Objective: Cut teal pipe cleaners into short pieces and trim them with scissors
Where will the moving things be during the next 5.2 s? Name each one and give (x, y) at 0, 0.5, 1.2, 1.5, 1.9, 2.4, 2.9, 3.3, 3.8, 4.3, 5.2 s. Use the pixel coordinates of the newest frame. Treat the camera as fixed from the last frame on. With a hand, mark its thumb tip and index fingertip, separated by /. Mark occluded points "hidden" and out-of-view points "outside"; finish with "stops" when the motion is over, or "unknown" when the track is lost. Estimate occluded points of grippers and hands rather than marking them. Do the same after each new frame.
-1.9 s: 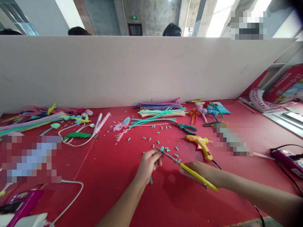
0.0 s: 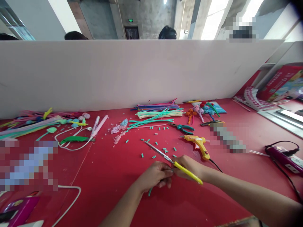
yellow-handled scissors: (175, 164) (178, 152) (184, 168) (183, 168) (182, 166) (180, 162) (176, 152) (175, 159) (185, 158) (183, 169) (181, 166)
small bunch of teal pipe cleaners: (157, 180) (160, 168) (154, 163) (154, 163) (153, 167) (154, 168) (159, 177) (161, 179) (155, 156) (156, 155) (153, 163)
left hand: (173, 172)/(174, 179) (167, 161)/(168, 168) (159, 153)/(162, 158) (159, 153)/(162, 158) (160, 154)/(161, 158) (162, 155)/(164, 160) (169, 164)/(172, 171) (172, 167)/(172, 175) (158, 152)/(160, 157) (158, 152)/(161, 157) (159, 154)/(159, 160)
right hand: (177, 172)/(179, 173) (177, 162)/(183, 166) (181, 173)/(188, 179) (181, 172)/(188, 179) (186, 177)/(182, 175) (178, 168)/(188, 173) (172, 162)/(178, 172) (176, 169)/(179, 170) (182, 164)/(190, 169) (181, 172)/(188, 179) (184, 177)/(188, 180)

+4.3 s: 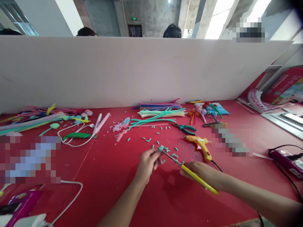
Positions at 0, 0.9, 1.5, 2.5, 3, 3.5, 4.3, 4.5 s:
yellow-handled scissors: (185, 169) (182, 166) (179, 152) (179, 153) (187, 168) (187, 168) (185, 167) (185, 166)
small bunch of teal pipe cleaners: (158, 154) (155, 162) (163, 174) (168, 169) (159, 155) (159, 158) stops
left hand: (160, 151)/(163, 156) (161, 153)/(161, 160) (172, 164)/(174, 171) (172, 164)/(172, 170) (162, 151)/(163, 157) stops
right hand: (183, 172)/(190, 179) (185, 177)/(189, 180) (175, 161)/(182, 169) (179, 163)/(183, 164) (187, 175)/(191, 179) (185, 173)/(192, 179) (183, 173)/(194, 180) (183, 172)/(193, 179)

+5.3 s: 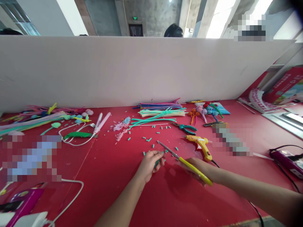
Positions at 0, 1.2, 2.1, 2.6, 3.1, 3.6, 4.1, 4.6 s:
yellow-handled scissors: hidden (184, 154) (185, 168) (184, 167) (184, 168) (181, 149) (177, 156) (181, 152)
small bunch of teal pipe cleaners: (157, 163) (164, 155) (160, 151) (160, 152) (157, 162) (165, 169) (165, 173) (170, 158)
left hand: (164, 154)/(165, 160) (165, 155)/(167, 160) (161, 151)/(164, 156) (161, 151)/(163, 157) (163, 154)/(163, 160) (171, 161)/(175, 168) (173, 165)/(175, 171) (169, 159)/(169, 166)

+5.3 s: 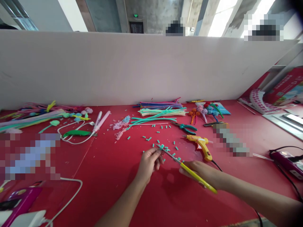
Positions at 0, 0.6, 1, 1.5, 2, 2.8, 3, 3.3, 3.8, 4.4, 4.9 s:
yellow-handled scissors: (184, 167) (183, 166) (181, 163) (178, 151) (180, 151) (184, 169) (184, 169) (184, 168) (178, 161) (170, 153) (176, 148)
small bunch of teal pipe cleaners: (160, 149) (160, 151) (158, 156) (170, 164) (171, 158) (161, 149) (161, 149) (161, 149) (164, 154) (168, 160) (170, 158)
left hand: (161, 151)/(162, 156) (161, 152)/(162, 157) (161, 151)/(162, 157) (173, 164)/(175, 170) (168, 160)/(170, 167) (160, 151)/(162, 158) (160, 151)/(161, 159) (160, 152)/(162, 159) (161, 153)/(161, 160) (169, 163)/(172, 164) (169, 159)/(171, 160)
right hand: (183, 172)/(188, 179) (181, 174)/(192, 179) (182, 170)/(190, 174) (174, 161)/(185, 173) (178, 159)/(186, 165) (183, 174)/(189, 180) (183, 173)/(188, 179) (183, 174)/(190, 181) unknown

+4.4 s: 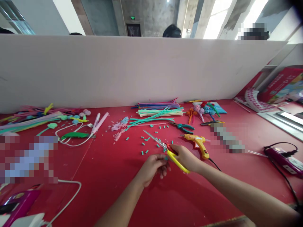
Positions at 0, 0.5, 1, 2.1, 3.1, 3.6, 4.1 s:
yellow-handled scissors: (169, 152) (174, 146) (175, 145) (175, 147) (174, 149) (192, 168) (189, 172)
small bunch of teal pipe cleaners: (166, 159) (168, 156) (167, 154) (167, 156) (168, 159) (162, 150) (161, 151)
left hand: (167, 162)/(170, 162) (167, 157)/(169, 159) (164, 154)/(166, 158) (166, 157)/(166, 155) (166, 157)/(169, 162) (158, 152)/(161, 156) (157, 151)/(160, 156)
right hand: (169, 157)/(173, 157) (171, 155)/(174, 158) (171, 154)/(174, 158) (172, 156)/(174, 157) (171, 157)/(173, 159) (191, 175)/(194, 183) (186, 176)/(191, 186)

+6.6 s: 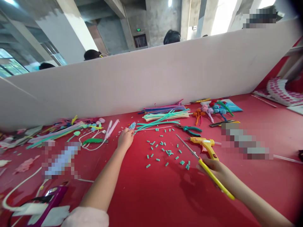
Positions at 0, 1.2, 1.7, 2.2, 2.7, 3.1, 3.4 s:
yellow-handled scissors: hidden (206, 164) (208, 166) (194, 160) (206, 162) (211, 160) (188, 181)
pile of short teal pipe cleaner pieces: (166, 152) (169, 151) (172, 152) (179, 156) (173, 149) (177, 144) (169, 147)
left hand: (133, 135)/(135, 134) (166, 130)/(169, 129) (172, 143)/(178, 140) (177, 157)/(172, 142) (172, 144)/(169, 136) (183, 143)/(179, 132) (153, 129)/(151, 123)

